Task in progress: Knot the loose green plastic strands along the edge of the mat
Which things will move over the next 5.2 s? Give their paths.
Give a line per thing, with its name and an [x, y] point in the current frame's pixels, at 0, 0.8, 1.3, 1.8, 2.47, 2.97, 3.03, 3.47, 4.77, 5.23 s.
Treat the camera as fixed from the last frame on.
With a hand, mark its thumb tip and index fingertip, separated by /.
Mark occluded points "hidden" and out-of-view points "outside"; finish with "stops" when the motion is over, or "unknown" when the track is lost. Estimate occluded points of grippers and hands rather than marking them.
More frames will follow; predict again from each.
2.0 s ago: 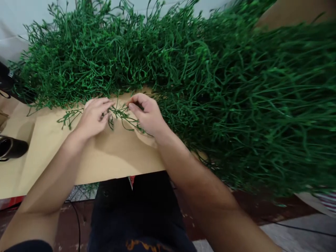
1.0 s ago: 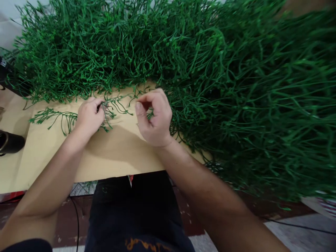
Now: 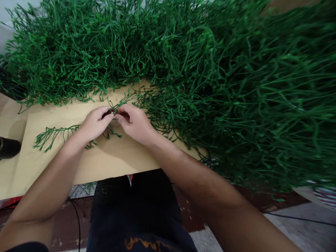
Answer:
branched green plastic sprig: [60, 133] [47, 137] [53, 134] [55, 132] [56, 132] [45, 137] [43, 137] [54, 130] [50, 133] [54, 131]
thin green plastic strand: [116, 112] [105, 139] [170, 87] hidden hidden hidden hidden hidden hidden hidden
thin green plastic strand: hidden hidden hidden hidden [112, 112] [104, 128] [106, 124] hidden hidden hidden
left hand: [113, 115]/[114, 119] [86, 92]/[87, 100] [98, 95]/[99, 105] [109, 104]/[106, 109] [104, 101]/[105, 107] [85, 99]/[87, 102] [80, 98]/[81, 101] [104, 101]/[103, 105] [92, 97]/[92, 101] [104, 102]/[103, 106]
right hand: [118, 116]/[119, 118] [109, 132]/[116, 138] [176, 86]/[171, 91] [114, 114]/[113, 111] [114, 110]/[119, 117] [111, 127]/[115, 133] [114, 126]/[117, 132] unknown

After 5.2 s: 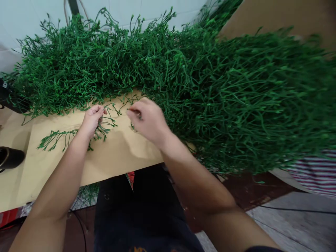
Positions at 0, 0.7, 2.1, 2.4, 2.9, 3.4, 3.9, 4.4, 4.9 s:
branched green plastic sprig: [60, 137] [62, 138] [65, 135] [54, 140] [63, 143] [59, 140] [62, 148] [66, 146] [56, 152]
thin green plastic strand: hidden hidden [117, 116] [134, 138] hidden hidden hidden hidden hidden
left hand: [104, 110]/[104, 113] [103, 110]/[104, 113] [111, 112]/[110, 116] [94, 106]/[94, 110] [104, 115]/[112, 111] [108, 110]/[109, 108] [109, 114]/[106, 118] [110, 114]/[108, 119] [98, 109]/[98, 114]
right hand: [127, 112]/[128, 115] [114, 128]/[118, 137] [121, 116]/[126, 124] [138, 124]/[143, 135] [134, 109]/[132, 102] [110, 118]/[113, 120] [113, 114]/[117, 121] [115, 123]/[121, 126] [138, 122]/[142, 129]

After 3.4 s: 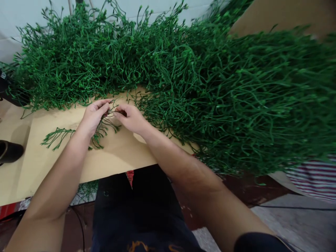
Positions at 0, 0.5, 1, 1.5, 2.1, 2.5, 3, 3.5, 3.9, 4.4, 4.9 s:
branched green plastic sprig: [62, 134] [59, 143] [65, 143] [58, 147] [63, 143] [62, 143] [66, 143] [70, 138] stops
small bunch of green plastic strands: hidden hidden hidden hidden hidden hidden hidden hidden [120, 101] [122, 114] [126, 115]
long green plastic sprig: hidden hidden hidden hidden hidden hidden [114, 125] [103, 167] [149, 122] hidden hidden
left hand: [111, 105]/[112, 103] [112, 110]/[109, 114] [112, 110]/[110, 115] [100, 105]/[100, 110] [113, 107]/[113, 113] [111, 106]/[111, 112] [113, 106]/[112, 114] [100, 99]/[100, 108] [116, 105]/[114, 110] [110, 102]/[107, 98] [131, 111]/[126, 113]
right hand: [113, 114]/[116, 117] [116, 111]/[120, 118] [118, 120]/[125, 123] [144, 119]/[148, 127] [118, 116]/[118, 110] [116, 116]/[124, 123] [116, 127]/[127, 133] [123, 154]/[127, 165] [155, 115]/[153, 125] [136, 114]/[130, 122] [140, 107]/[132, 114]

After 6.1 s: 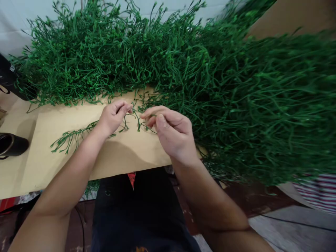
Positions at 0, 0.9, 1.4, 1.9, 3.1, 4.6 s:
small bunch of green plastic strands: [134, 115] [144, 117] [140, 115] [139, 115] [114, 101] [146, 118]
left hand: [136, 104]/[130, 115] [140, 120]/[138, 119] [143, 114]/[135, 116] [136, 116]/[133, 118] [122, 98]/[116, 106] [154, 121]/[146, 133]
right hand: [158, 117]/[149, 129] [167, 101]/[158, 108] [150, 114]/[149, 111] [157, 105]/[152, 114] [189, 108]/[186, 125] [149, 110]/[150, 123]

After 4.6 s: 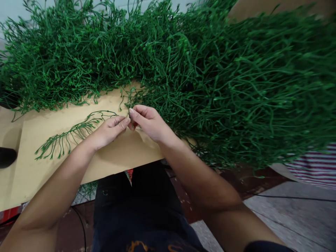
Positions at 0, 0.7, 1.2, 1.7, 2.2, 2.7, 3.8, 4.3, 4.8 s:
small bunch of green plastic strands: [129, 118] [126, 120] [126, 136] [119, 119] [113, 116] [115, 120] [113, 124] [116, 120] [119, 119]
left hand: [135, 120]/[131, 131] [135, 125]/[126, 132] [143, 145]/[129, 152] [130, 118]/[128, 124] [127, 114]/[122, 121] [123, 121]/[120, 125] [116, 115]/[120, 125] [125, 119]/[124, 124] [130, 129]/[124, 129]
right hand: [128, 109]/[133, 122] [127, 109]/[134, 122] [135, 93]/[142, 112] [184, 78]/[195, 54] [155, 97]/[149, 97] [123, 120]/[121, 118] [119, 117]/[118, 120] [131, 136]/[128, 138] [125, 118]/[126, 120]

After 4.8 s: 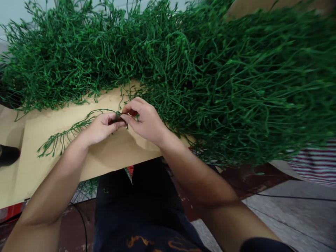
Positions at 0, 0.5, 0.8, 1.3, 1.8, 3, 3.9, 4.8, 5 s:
branched green plastic sprig: [67, 134] [67, 134] [67, 134] [67, 134] [84, 134] [91, 125] [96, 121] [102, 117] [104, 117]
small bunch of green plastic strands: [119, 117] [123, 114] [123, 115] [148, 97] hidden hidden hidden hidden hidden
left hand: [129, 126]/[123, 126] [125, 114]/[120, 121] [127, 112]/[119, 126] [120, 114]/[120, 115] [99, 121]/[98, 117] [95, 112]/[93, 112] [98, 113]/[99, 117] [100, 104]/[102, 109] [101, 105]/[104, 108]
right hand: [124, 116]/[126, 118] [128, 113]/[130, 111] [120, 115]/[127, 117] [148, 93]/[153, 99] [134, 103]/[133, 103] [102, 115]/[104, 113] [102, 108]/[107, 119] [106, 111]/[101, 114] [101, 107]/[98, 113]

